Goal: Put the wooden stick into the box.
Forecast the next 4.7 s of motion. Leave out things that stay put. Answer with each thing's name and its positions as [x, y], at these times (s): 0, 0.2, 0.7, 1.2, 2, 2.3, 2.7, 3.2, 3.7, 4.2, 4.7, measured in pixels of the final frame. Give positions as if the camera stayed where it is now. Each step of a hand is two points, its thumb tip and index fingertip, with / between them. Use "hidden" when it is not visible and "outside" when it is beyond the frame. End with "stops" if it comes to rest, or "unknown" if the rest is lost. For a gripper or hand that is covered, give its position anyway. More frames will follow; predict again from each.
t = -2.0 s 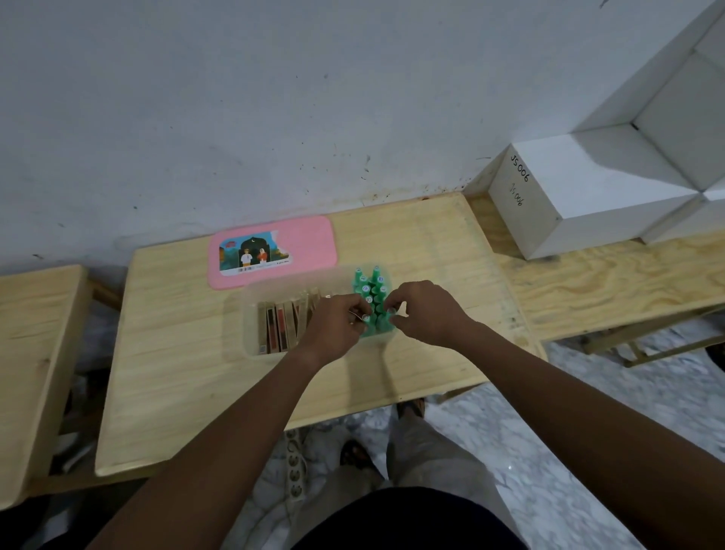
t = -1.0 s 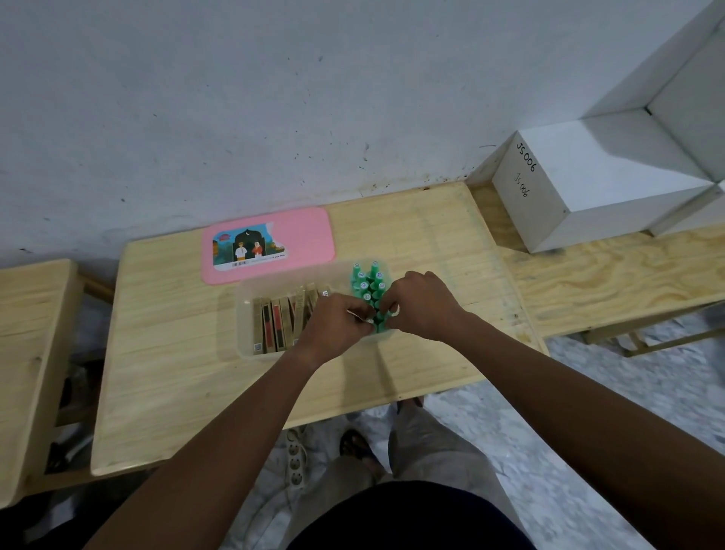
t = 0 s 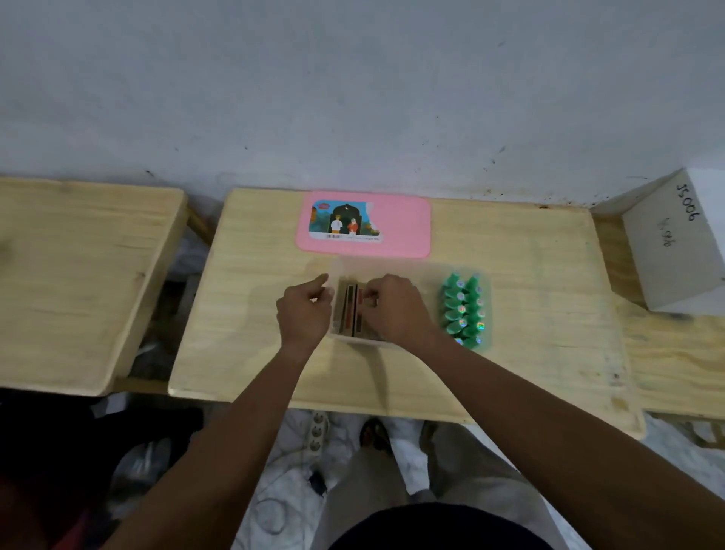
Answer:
wooden stick with red and black stripe: [352, 310] [351, 305] [348, 292] [351, 305] [345, 303] [346, 303] [347, 304] [339, 304] stops
right hand: [368, 306]/[366, 306] [347, 305]/[349, 295] [340, 299]/[346, 280] [371, 308]/[354, 290] [349, 290]/[357, 295] [350, 308]/[345, 300] [346, 317]/[346, 307] [348, 305]/[340, 309] [351, 294]/[357, 294] [348, 281]/[367, 285] [361, 304]/[341, 304]

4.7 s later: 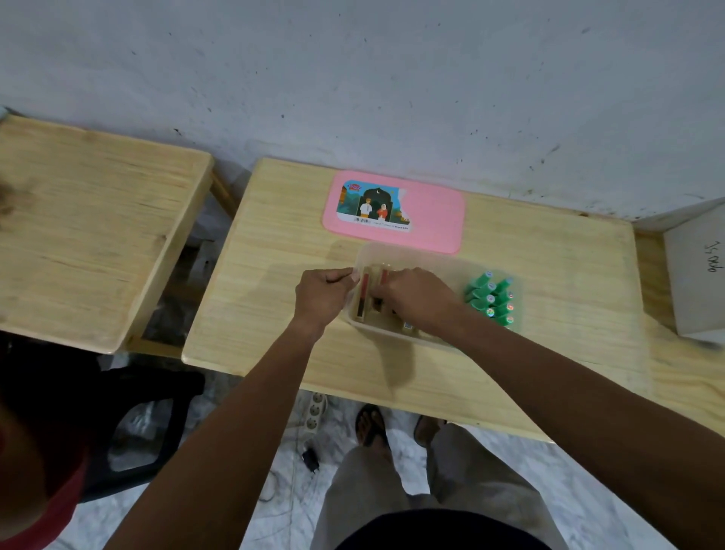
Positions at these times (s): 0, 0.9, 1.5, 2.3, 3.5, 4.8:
wooden stick with red and black stripe: hidden hidden [419, 294] [434, 292] [432, 295] [381, 294]
wooden stick with red and black stripe: hidden hidden hidden hidden [390, 281] [368, 271]
left hand: [356, 274]/[354, 269] [389, 282]/[393, 285] [391, 284]/[396, 271] [405, 299]/[404, 298] [393, 281]/[391, 272] [368, 272]/[363, 249]
right hand: [387, 294]/[366, 291] [418, 295]/[423, 280] [428, 300]/[423, 269] [438, 294]/[424, 285] [439, 307]/[421, 290] [394, 281]/[409, 269]

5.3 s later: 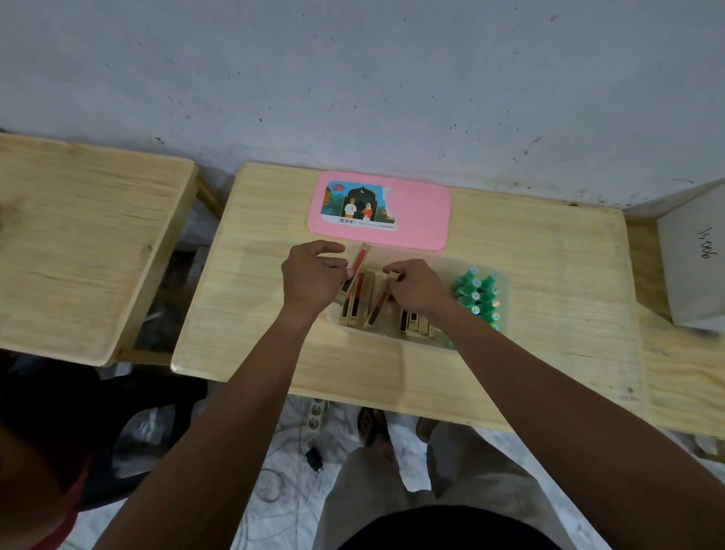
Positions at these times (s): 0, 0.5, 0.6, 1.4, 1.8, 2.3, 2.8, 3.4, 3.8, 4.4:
wooden stick with red and black stripe: [353, 271] [356, 273] [355, 273] [355, 274] [359, 276] [367, 281] [350, 293] hidden hidden hidden
left hand: [350, 274]/[346, 254] [354, 275]/[348, 254] [355, 276]/[349, 255] [353, 275]/[346, 254] [355, 275]/[350, 257] [359, 280]/[360, 264] [331, 269]/[335, 246] [341, 285]/[349, 261] [337, 295]/[351, 295] [351, 293]/[362, 292]
right hand: [389, 282]/[383, 271] [384, 280]/[378, 268] [384, 285]/[376, 274] [364, 276]/[370, 276] [387, 281]/[384, 268] [388, 274]/[388, 265] [361, 283]/[365, 270] [384, 278]/[386, 270] [400, 289]/[391, 280] [401, 292]/[396, 274]

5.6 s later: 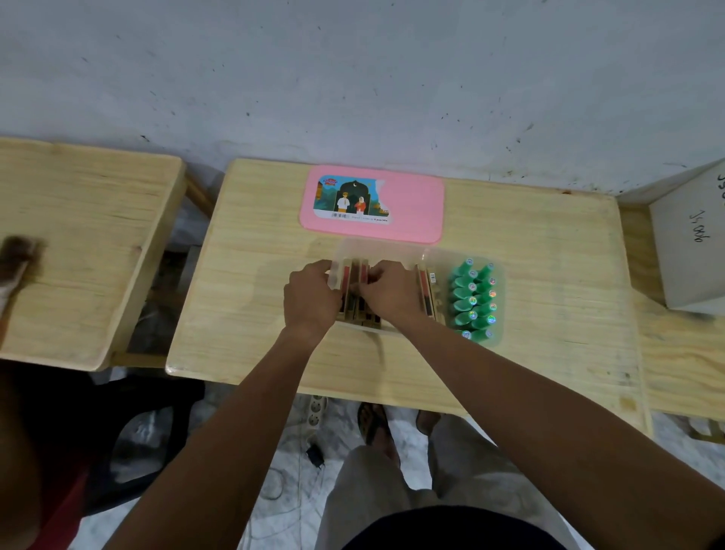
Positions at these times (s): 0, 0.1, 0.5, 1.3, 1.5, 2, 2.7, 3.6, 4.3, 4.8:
wooden stick with red and black stripe: [425, 291] [425, 291] [415, 291] [396, 291] [374, 294] [367, 300] [379, 301] [379, 301] [379, 301] hidden
wooden stick with red and black stripe: [435, 293] [435, 293] [435, 293] [435, 293] [435, 293] [435, 293] hidden [386, 288] [387, 289] [371, 293]
left hand: [335, 290]/[341, 269] [340, 286]/[340, 269] [345, 295]/[344, 281] [348, 299]/[345, 288] [345, 294]/[343, 287] [355, 298]/[346, 285] [365, 303]/[345, 287] stops
right hand: [354, 283]/[363, 287] [356, 280]/[357, 290] [385, 281]/[381, 273] [393, 281]/[398, 269] [362, 288]/[372, 275] [362, 283]/[363, 276] [427, 302]/[419, 284] [395, 271]/[404, 268] [402, 268]/[423, 265] [367, 279]/[378, 267]

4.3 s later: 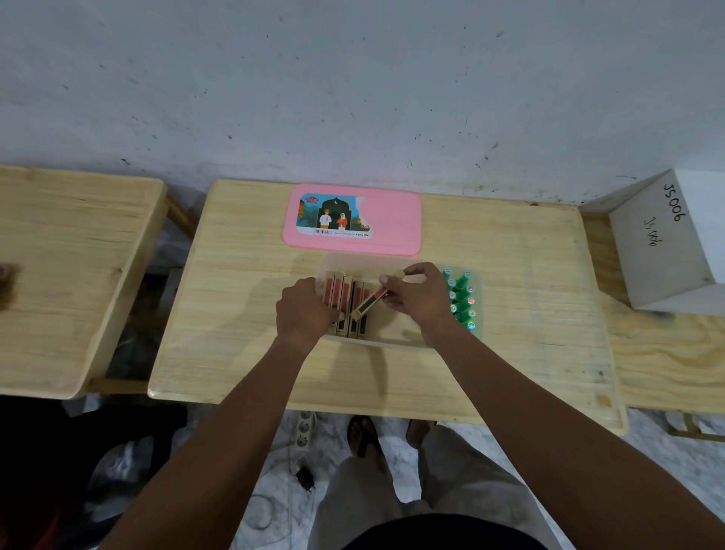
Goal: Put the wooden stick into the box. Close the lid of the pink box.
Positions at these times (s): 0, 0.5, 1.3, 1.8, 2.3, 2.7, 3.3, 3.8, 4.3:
pink lid with cartoon sticker: [352, 219] [352, 219] [352, 219] [352, 219] [352, 219] [357, 218] [396, 244] [400, 297] [399, 303]
wooden stick with red and black stripe: [370, 301] [356, 306] [355, 308] [356, 308] [356, 308] [356, 308] [356, 308] hidden hidden
left hand: [349, 316]/[330, 299] [347, 315]/[329, 299] [342, 305]/[325, 297] [333, 299]/[324, 301] [327, 232]/[307, 234] [316, 215]/[286, 209] [317, 249]/[306, 245] [316, 298]/[314, 288] [315, 309]/[310, 296]
right hand: [384, 280]/[404, 276] [351, 291]/[362, 280] [362, 299]/[364, 285] [394, 282]/[398, 267] [416, 230]/[423, 219] [416, 227]/[422, 234] [471, 252]/[472, 253] [477, 315]/[472, 313] [487, 321]/[477, 326]

